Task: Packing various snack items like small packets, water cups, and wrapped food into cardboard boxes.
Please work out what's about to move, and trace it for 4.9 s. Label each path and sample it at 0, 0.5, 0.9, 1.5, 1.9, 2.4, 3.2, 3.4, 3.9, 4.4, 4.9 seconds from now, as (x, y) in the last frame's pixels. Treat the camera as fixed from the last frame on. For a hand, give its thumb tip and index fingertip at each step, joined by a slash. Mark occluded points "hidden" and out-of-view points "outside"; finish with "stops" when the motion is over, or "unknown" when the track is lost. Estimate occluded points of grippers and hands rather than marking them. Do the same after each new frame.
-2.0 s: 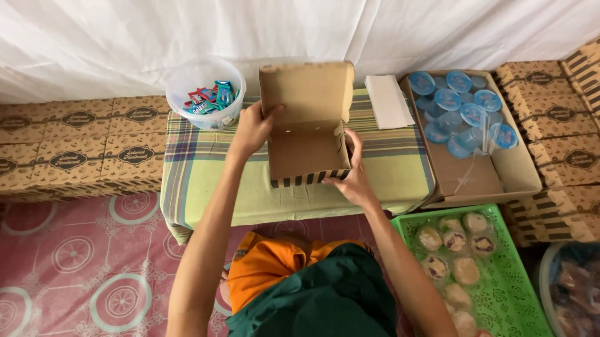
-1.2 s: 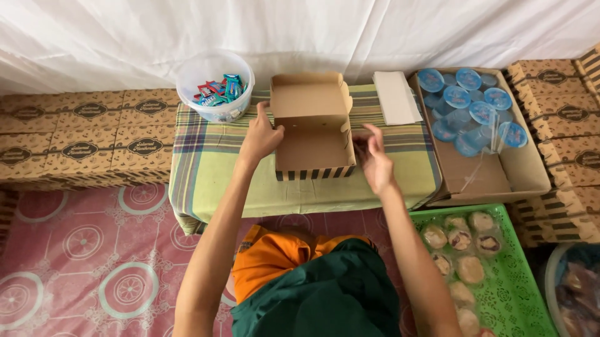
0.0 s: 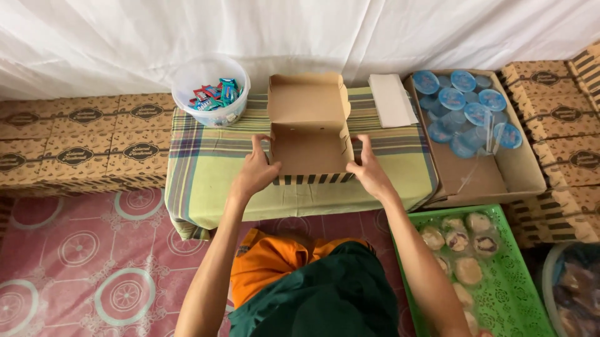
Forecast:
brown cardboard snack box with striped side: (310, 132) (309, 134) (311, 130) (334, 132) (339, 133) (327, 132) (323, 132) (315, 130) stops
white paper napkin: (392, 100) (392, 100) (392, 100) (392, 100) (392, 100) (391, 99) (392, 113) (382, 128) (326, 129) (311, 140) (320, 145)
left hand: (272, 164)/(267, 142) (272, 167)/(268, 143) (273, 148)/(273, 136) (270, 154)/(270, 141) (273, 153)/(272, 141) (271, 152)/(273, 142) (268, 153)/(266, 140) (251, 151)/(250, 137) (317, 153)/(308, 134) (317, 154)/(297, 130) (322, 168)/(323, 143)
right hand: (346, 166)/(353, 138) (349, 165)/(360, 134) (344, 152)/(353, 136) (441, 178)/(451, 198) (435, 157)/(439, 167) (389, 127)/(396, 121) (414, 121)/(410, 123) (427, 131)/(419, 135) (380, 149)/(372, 151) (351, 154)/(348, 145) (335, 153)/(349, 129)

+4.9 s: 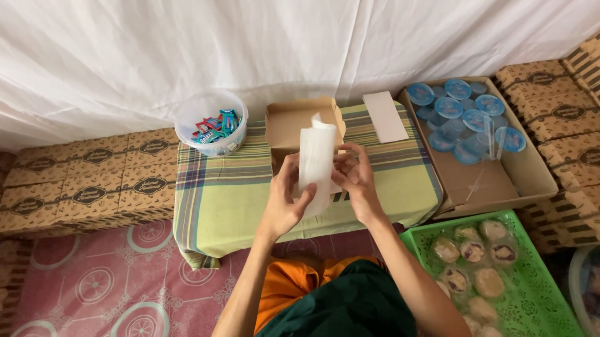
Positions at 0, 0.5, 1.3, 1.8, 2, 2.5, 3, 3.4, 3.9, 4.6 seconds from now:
white paper napkin: (317, 164) (314, 147) (314, 161) (306, 158) (309, 151) (312, 145) (310, 142) (314, 156) (309, 157) (300, 142)
left hand: (317, 186)/(316, 163) (297, 169)/(293, 153) (291, 167)/(306, 167) (304, 170)/(284, 148) (297, 157)/(282, 146) (297, 155)/(312, 146) (285, 148)/(266, 129) (292, 179)/(300, 162) (315, 178)/(322, 162) (287, 181)/(284, 171)
right hand: (330, 171)/(342, 147) (336, 157)/(345, 135) (319, 156)/(327, 141) (325, 149)/(333, 134) (335, 141)/(347, 128) (330, 145)/(346, 130) (330, 147)/(334, 126) (341, 136)/(323, 130) (315, 141)/(306, 136) (318, 126)/(306, 108)

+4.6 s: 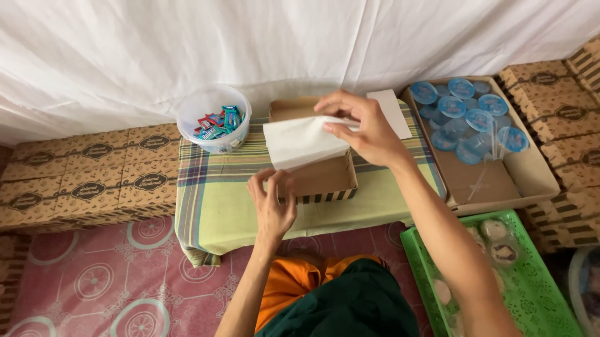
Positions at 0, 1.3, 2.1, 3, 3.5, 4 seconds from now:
white paper napkin: (305, 142) (310, 166) (310, 170) stops
left hand: (291, 181)/(288, 171) (290, 189)/(285, 168) (296, 192)/(296, 180) stops
right hand: (325, 127)/(314, 108) (317, 148)/(313, 145) (321, 156)/(312, 152) (305, 156)/(300, 145) (304, 178)/(305, 164) (301, 169)/(300, 157)

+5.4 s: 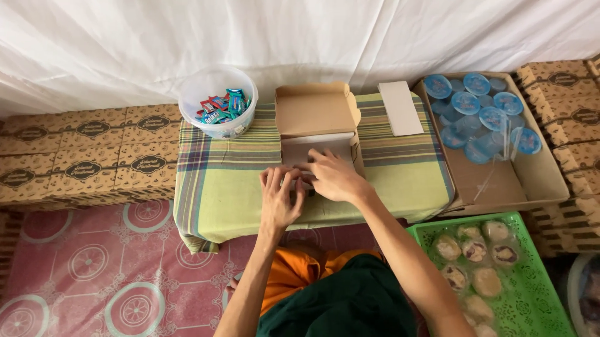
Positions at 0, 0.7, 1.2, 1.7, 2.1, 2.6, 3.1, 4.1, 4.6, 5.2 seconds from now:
white paper napkin: (315, 155) (314, 165) (319, 164) (331, 163) stops
clear water cup with blue lid: (459, 132) (459, 132) (459, 132) (459, 132) (463, 136) (468, 147) (461, 168) (391, 168) (360, 153) (340, 150)
left hand: (299, 182)/(302, 175) (287, 189)/(290, 165) (284, 167)/(272, 147) (294, 169)/(279, 139) (297, 166)/(282, 138) (296, 165)/(283, 139) (296, 168)/(283, 142) (291, 166)/(279, 142) stops
right hand: (305, 179)/(301, 176) (318, 156)/(302, 142) (312, 166)/(297, 153) (459, 141)/(466, 116) (455, 145)/(468, 114) (465, 144)/(478, 138) (454, 169)/(467, 146) (393, 160)/(380, 152) (354, 137)/(361, 119) (339, 138)/(344, 124)

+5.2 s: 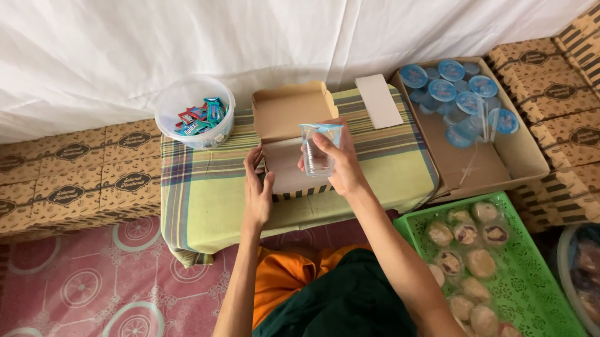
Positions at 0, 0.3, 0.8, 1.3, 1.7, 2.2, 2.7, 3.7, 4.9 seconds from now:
clear water cup with blue lid: (320, 149) (301, 156) (282, 172) (278, 171) (282, 169) stops
thin straw in clear wrapper: hidden hidden hidden hidden hidden (489, 124) (487, 125) (435, 122) (317, 158)
left hand: (272, 171)/(260, 147) (268, 171)/(262, 147) (266, 171)/(267, 153) (264, 169)/(268, 153) (266, 170)/(272, 153) (268, 171)/(272, 152) (270, 170)/(274, 151) (269, 171)/(273, 153) (311, 155)/(302, 145)
right hand: (317, 137)/(322, 123) (300, 144)/(305, 128) (276, 168)/(294, 157) (275, 164)/(284, 154) (325, 145)/(329, 140) (466, 145)/(475, 140) (481, 145)/(488, 133) (448, 143)/(454, 137) (330, 187)/(333, 173)

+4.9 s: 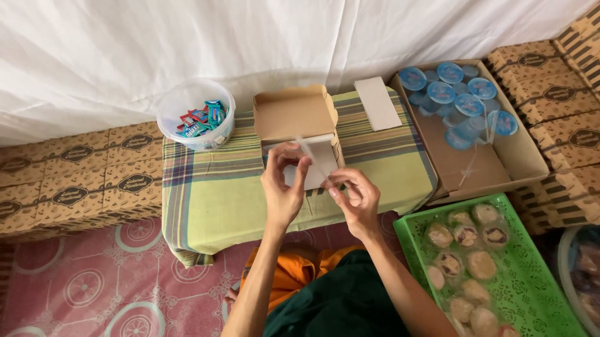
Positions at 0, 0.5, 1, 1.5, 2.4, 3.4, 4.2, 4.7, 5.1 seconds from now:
thin straw in clear wrapper: (314, 159) (321, 161) (327, 165) (327, 169) (324, 172) (319, 175) (323, 174) (323, 177) (327, 177)
left hand: (309, 157)/(299, 147) (324, 167)/(307, 147) (327, 175)/(319, 152) (324, 178)/(316, 146) (327, 181)/(325, 172) (312, 178)/(318, 190) (319, 178)/(322, 185) (315, 180)/(322, 188) (324, 175)/(324, 170)
right hand: (328, 187)/(330, 174) (327, 180)/(327, 174) (330, 177)/(331, 178) (330, 177)/(330, 181) (322, 179)/(326, 172) (325, 180)/(322, 187) (322, 179)/(322, 186) (323, 180)/(327, 190) (328, 174)/(330, 184)

